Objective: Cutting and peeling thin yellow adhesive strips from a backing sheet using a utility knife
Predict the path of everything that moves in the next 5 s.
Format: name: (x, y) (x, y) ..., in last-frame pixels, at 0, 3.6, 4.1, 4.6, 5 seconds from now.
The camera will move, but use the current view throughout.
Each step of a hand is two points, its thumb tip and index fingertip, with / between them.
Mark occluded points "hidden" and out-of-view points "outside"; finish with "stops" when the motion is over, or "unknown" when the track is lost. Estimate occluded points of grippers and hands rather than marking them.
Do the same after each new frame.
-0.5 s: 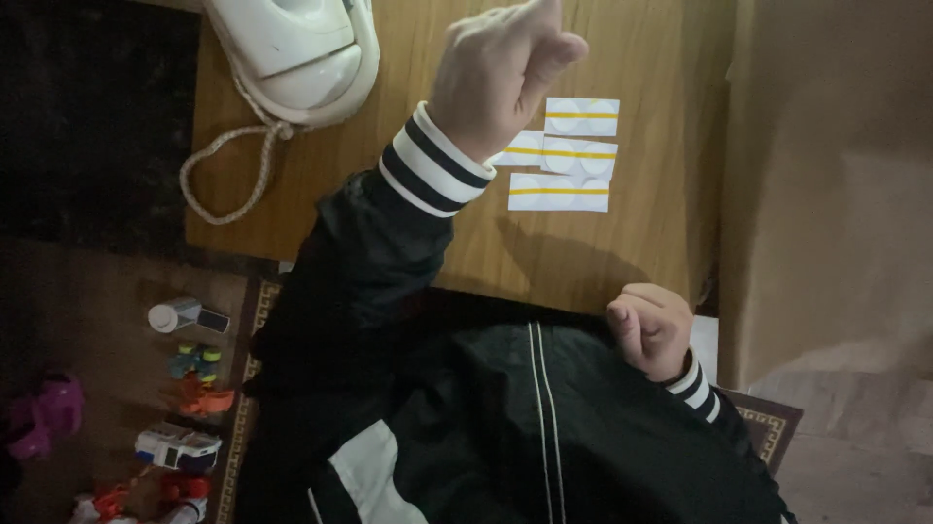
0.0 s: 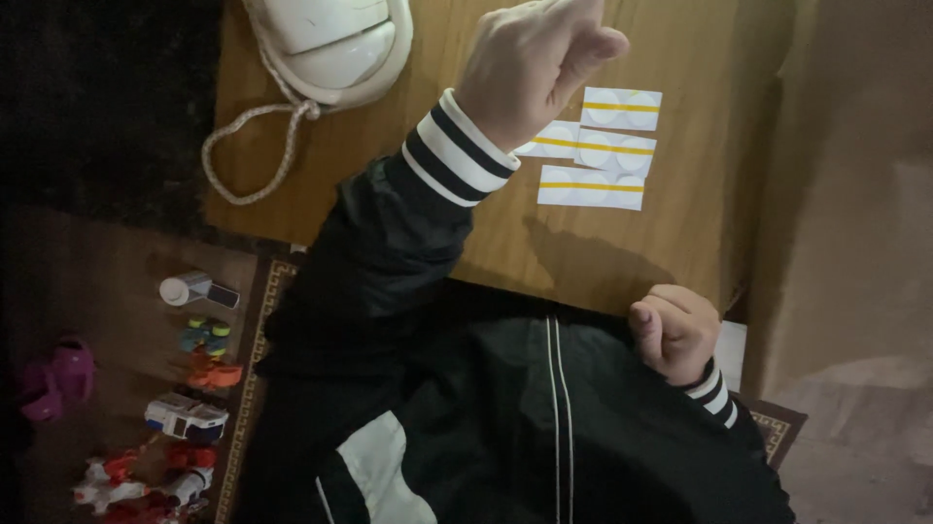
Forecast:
large brown paper sheet: (860, 204) hidden hidden (580, 274) (601, 207)
left hand: (611, 49)/(579, 55) (573, 57)/(552, 45) (484, 160)/(485, 159) (426, 161)/(394, 195) (414, 149)/(387, 186)

